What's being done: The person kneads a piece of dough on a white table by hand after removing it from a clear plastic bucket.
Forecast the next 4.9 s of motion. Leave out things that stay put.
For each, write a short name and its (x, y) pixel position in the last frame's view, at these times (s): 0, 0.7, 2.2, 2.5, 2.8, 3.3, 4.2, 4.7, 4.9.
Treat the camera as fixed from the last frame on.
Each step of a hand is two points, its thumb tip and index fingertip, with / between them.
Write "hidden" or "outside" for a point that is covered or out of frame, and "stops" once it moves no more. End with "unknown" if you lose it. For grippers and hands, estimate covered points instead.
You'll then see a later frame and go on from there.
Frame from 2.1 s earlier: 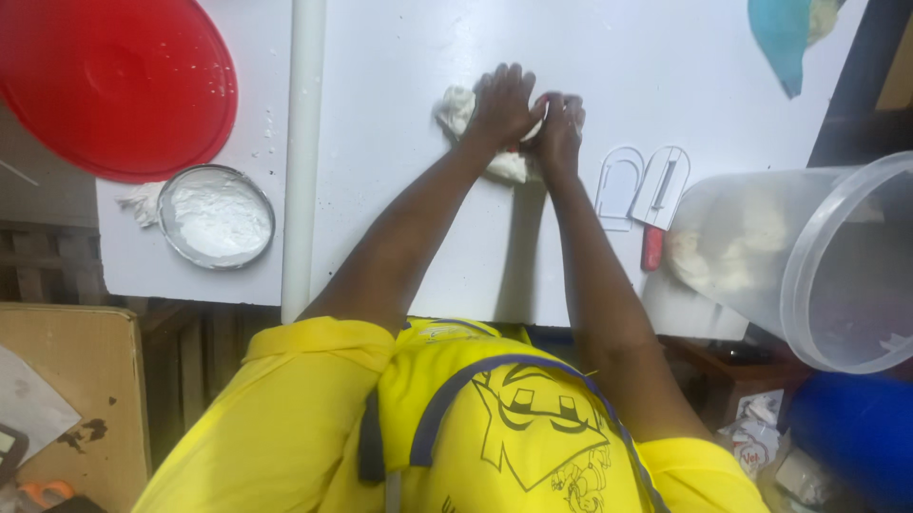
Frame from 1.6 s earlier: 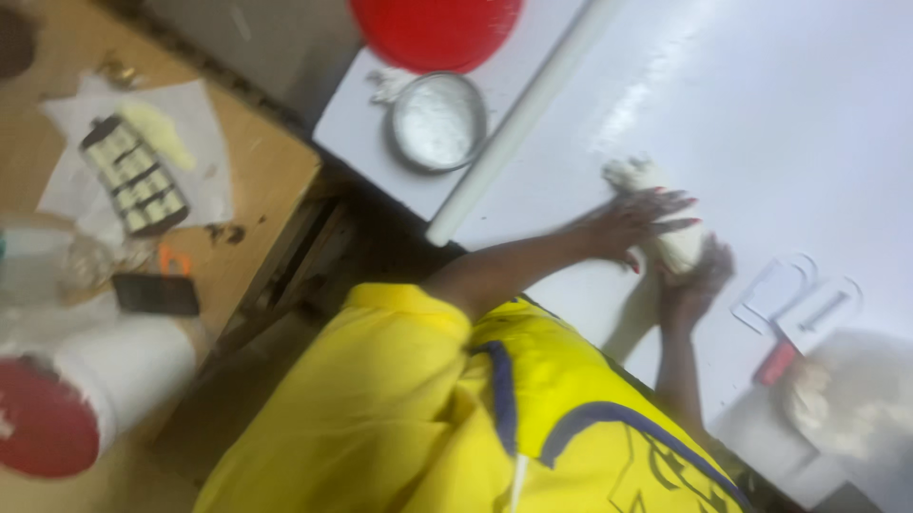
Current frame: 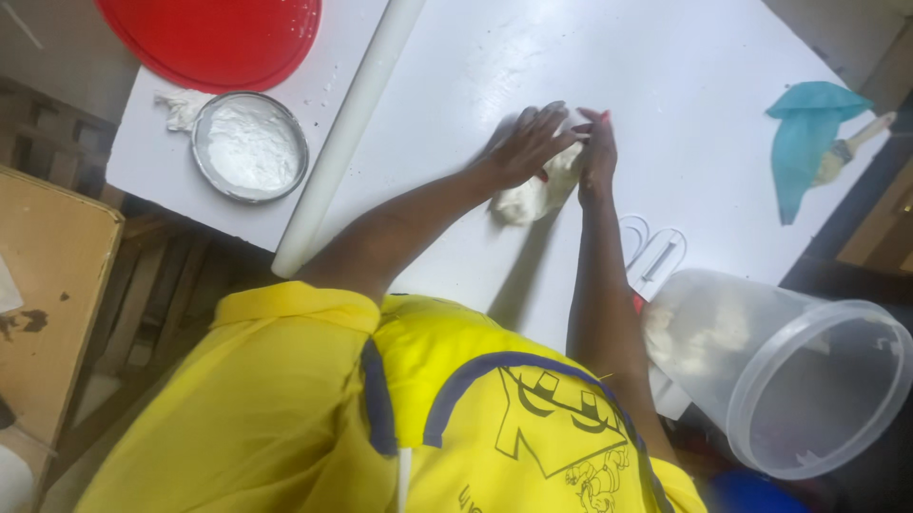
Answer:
white dough: (539, 182) (530, 195) (528, 168) (547, 153) (548, 180) (519, 209) (504, 195) (537, 200) (581, 217)
white fondant smoother with handle: (655, 262) (655, 262) (655, 262) (655, 262) (655, 262) (674, 253) (723, 220) stops
flat white fondant smoother: (629, 242) (629, 242) (629, 242) (629, 242) (629, 242) (639, 233) (699, 202) stops
left hand: (547, 168)/(576, 131) (575, 204)/(581, 183) (572, 167)/(566, 164) (606, 129)/(623, 95) (559, 227)/(575, 160) (484, 260)/(494, 207) (277, 119)/(249, 92) (291, 96)/(275, 83) (347, 116)/(324, 91)
right hand: (588, 120)/(579, 113) (538, 220)/(590, 195) (569, 179)/(577, 163) (579, 142)/(623, 105) (542, 202)/(596, 174) (593, 257)/(645, 241) (496, 229)/(533, 182) (543, 212)/(574, 195) (613, 239)/(595, 224)

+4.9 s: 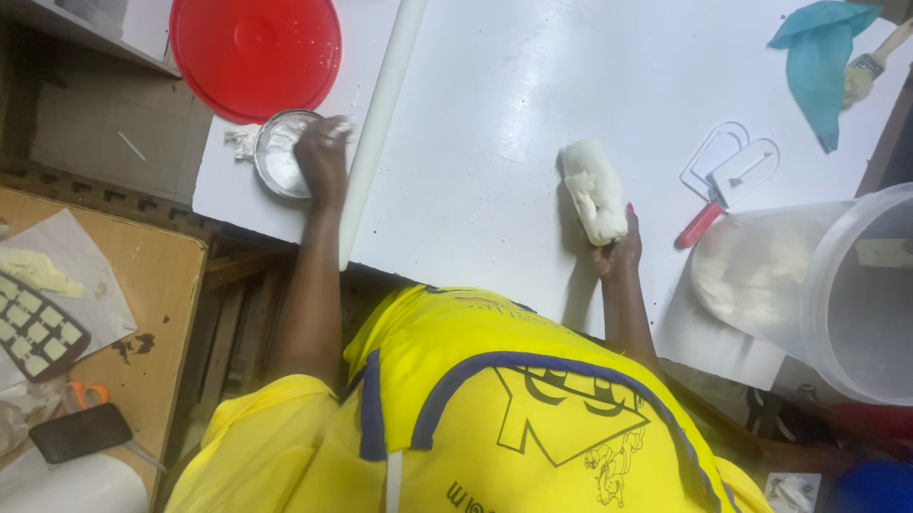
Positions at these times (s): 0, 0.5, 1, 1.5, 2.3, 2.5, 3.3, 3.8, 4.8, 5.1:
white dough: (593, 192) (616, 218) (619, 219) (576, 189) (483, 177) (550, 200) (517, 186) (537, 184) (529, 157) (544, 208)
left hand: (366, 139)/(346, 121) (527, 118)/(492, 79) (505, 214)/(520, 172) (563, 224)/(576, 159) (505, 173)/(480, 133) (558, 214)/(558, 167) (513, 177)/(515, 148) (527, 182)/(549, 158) (567, 78)/(549, 97) (543, 190)/(543, 184)
right hand: (629, 206)/(609, 197) (630, 238)/(602, 227) (652, 238)/(613, 228) (638, 169)/(594, 175) (586, 203)/(591, 174) (615, 147)/(565, 138) (524, 133)/(529, 148) (548, 150)/(549, 139) (537, 158)/(565, 136) (520, 232)/(552, 207)

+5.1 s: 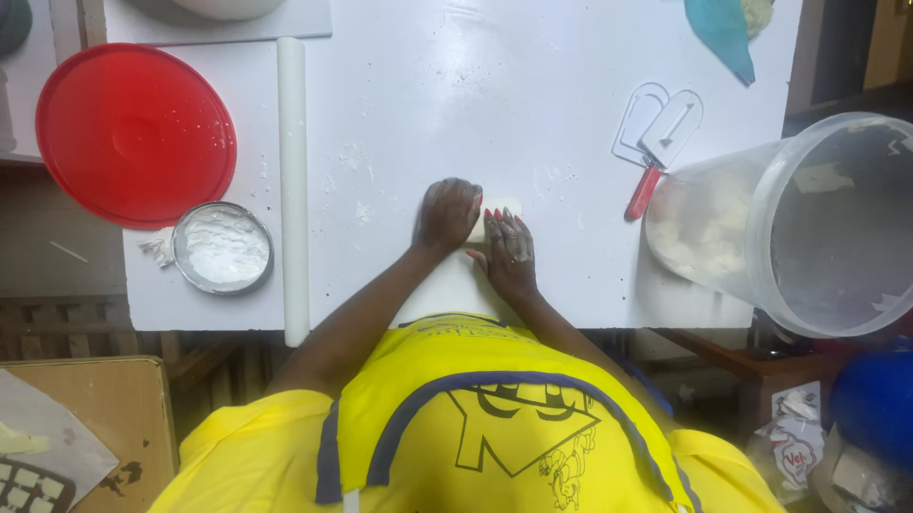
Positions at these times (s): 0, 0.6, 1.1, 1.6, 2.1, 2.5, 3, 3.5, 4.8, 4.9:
white dough: (482, 219) (467, 164) (480, 201) (511, 167) (489, 216) (471, 174) (487, 161) (471, 187) (467, 198) (467, 198)
left hand: (476, 201)/(476, 194) (485, 129)/(479, 129) (491, 237)/(491, 186) (492, 194)/(493, 127) (519, 248)/(499, 178) (466, 179)/(468, 150) (484, 174)/(497, 136) (507, 196)/(502, 178) (302, 326)/(306, 303) (234, 340)/(241, 332)
right hand: (465, 251)/(489, 218) (487, 143)/(492, 100) (477, 226)/(495, 183) (485, 190)/(500, 132) (502, 159)/(481, 183) (468, 149)/(468, 155) (487, 120)/(482, 117) (494, 199)/(492, 185) (501, 269)/(522, 225) (501, 271)/(524, 229)

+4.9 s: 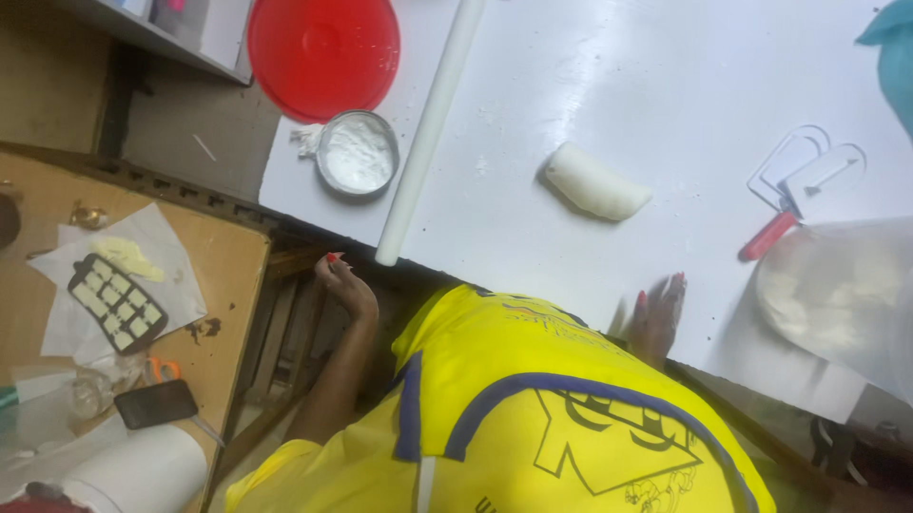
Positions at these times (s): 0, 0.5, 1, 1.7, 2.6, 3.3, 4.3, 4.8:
white dough: (595, 182) (595, 182) (595, 182) (595, 182) (569, 199) (409, 208) (487, 204) (589, 182)
left hand: (330, 255)/(334, 253) (340, 214)/(375, 218) (342, 242)/(376, 249) (341, 260)/(368, 263) (582, 213)/(575, 160) (380, 182)/(394, 180) (493, 180)/(484, 171) (591, 201)/(604, 151)
right hand: (590, 271)/(627, 236) (614, 286)/(664, 269) (619, 282)/(661, 269) (601, 260)/(653, 239) (660, 149)/(651, 135) (496, 178)/(490, 127) (557, 189)/(567, 153) (649, 141)/(605, 136)

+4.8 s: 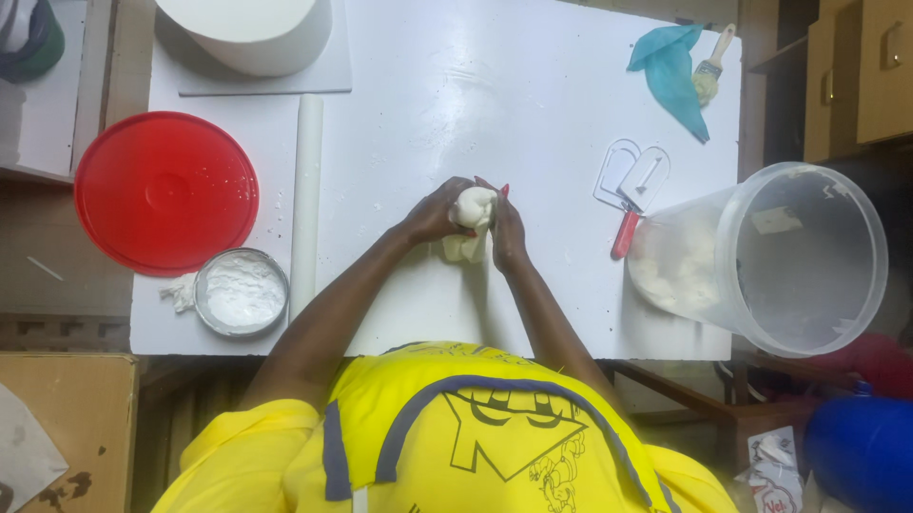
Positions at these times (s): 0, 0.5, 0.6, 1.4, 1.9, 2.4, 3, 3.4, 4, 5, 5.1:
white dough: (469, 221) (454, 240) (451, 217) (457, 209) (456, 211) (463, 182) (458, 224) (486, 207) (466, 237) (458, 231) (460, 219)
left hand: (478, 236)/(476, 190) (473, 230)/(470, 215) (450, 222)/(446, 195) (459, 229)/(459, 197) (502, 221)/(491, 199) (507, 142)/(482, 103) (464, 283)/(473, 219) (492, 234)/(495, 162) (479, 251)/(475, 226) (497, 240)/(490, 223) (500, 233)/(492, 219)
right hand: (506, 179)/(471, 179) (458, 228)/(451, 228) (442, 221)/(442, 211) (457, 213)/(466, 174) (489, 196)/(479, 214) (467, 173)/(485, 129) (481, 259)/(493, 217) (528, 148)/(509, 179) (470, 247)/(461, 224) (475, 252)/(483, 237) (492, 212)/(480, 217)

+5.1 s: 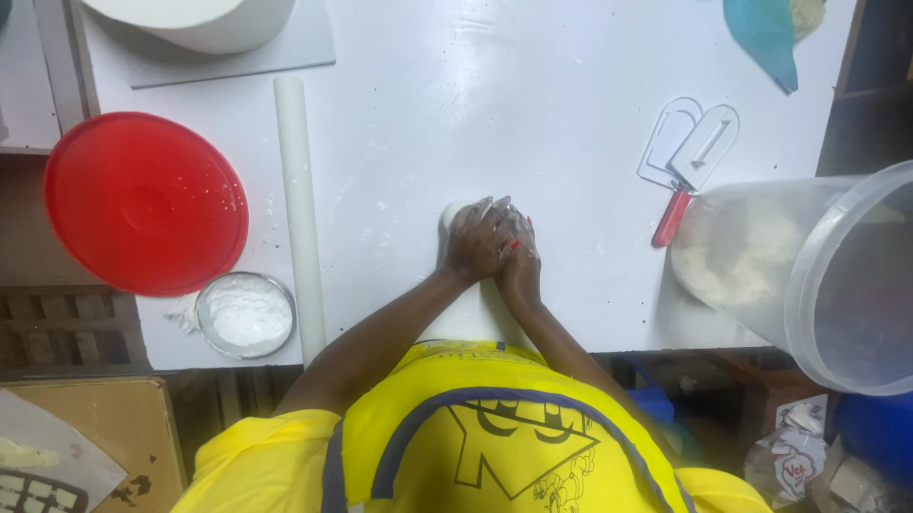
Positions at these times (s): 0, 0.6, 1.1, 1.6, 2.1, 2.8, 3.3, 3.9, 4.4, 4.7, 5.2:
white dough: (472, 229) (489, 199) (472, 223) (487, 173) (478, 236) (512, 231) (500, 257) (505, 188) (490, 233) (493, 181) (489, 207)
left hand: (519, 240)/(511, 219) (535, 182)/(505, 117) (511, 222)/(506, 207) (537, 128)/(513, 74) (497, 310)/(499, 254) (528, 249)/(517, 191) (517, 267)/(512, 239) (518, 184)/(525, 128) (516, 234)/(524, 218) (520, 130)/(518, 109) (517, 258)/(501, 196)
right hand: (510, 228)/(497, 219) (506, 186)/(527, 132) (501, 233)/(507, 205) (499, 169)/(524, 97) (494, 301)/(510, 251) (566, 204)/(523, 198) (513, 262)/(488, 237) (517, 114)/(527, 83) (506, 242)/(512, 217) (511, 127)/(510, 121) (482, 243)/(506, 195)

